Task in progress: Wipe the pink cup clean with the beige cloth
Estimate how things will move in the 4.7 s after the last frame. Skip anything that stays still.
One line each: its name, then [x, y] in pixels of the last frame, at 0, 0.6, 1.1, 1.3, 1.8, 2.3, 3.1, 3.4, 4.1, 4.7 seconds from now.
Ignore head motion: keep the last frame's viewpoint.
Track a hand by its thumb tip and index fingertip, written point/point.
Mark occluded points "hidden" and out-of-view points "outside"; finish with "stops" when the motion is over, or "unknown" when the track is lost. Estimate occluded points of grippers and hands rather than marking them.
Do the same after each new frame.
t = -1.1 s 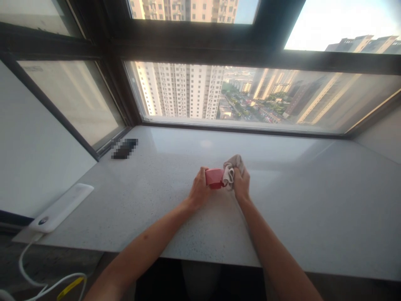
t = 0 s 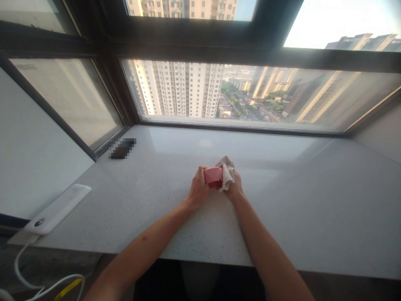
beige cloth: hidden [211, 172] [228, 172] [223, 169] [216, 169] [227, 170] [222, 171] [218, 172] [207, 175] hidden

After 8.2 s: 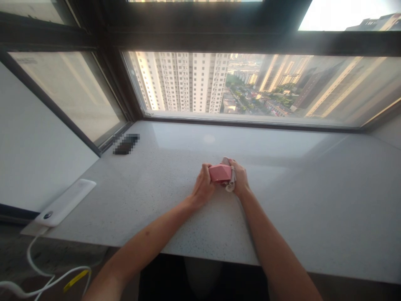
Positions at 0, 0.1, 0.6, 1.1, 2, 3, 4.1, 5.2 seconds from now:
beige cloth: [231, 175] [230, 176] [218, 167] [231, 177] [216, 168] [205, 171] [212, 172] [206, 174]
right hand: [230, 158]/[227, 165] [230, 158]/[227, 166] [214, 162]/[218, 168] [229, 160]/[229, 168] [216, 156]/[216, 165] [209, 160]/[209, 164] [213, 160]/[213, 163] [201, 167]/[200, 162]

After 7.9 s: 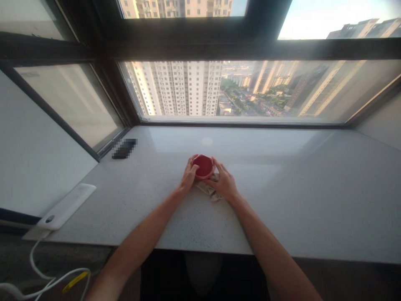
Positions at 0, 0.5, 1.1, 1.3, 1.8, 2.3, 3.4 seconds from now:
beige cloth: [210, 189] [210, 189] [231, 187] [245, 192] [219, 228] [205, 222] [204, 212]
left hand: [198, 164]/[198, 156] [209, 180]/[206, 162] [210, 177]/[203, 158] [212, 169]/[207, 157] [201, 209]/[202, 204] [179, 213]/[186, 199] [194, 192]/[204, 182]
right hand: [205, 179]/[212, 157] [210, 180]/[213, 161] [226, 174]/[227, 166] [250, 174]/[238, 167] [237, 194]/[222, 183] [234, 186]/[230, 181] [215, 199]/[212, 185]

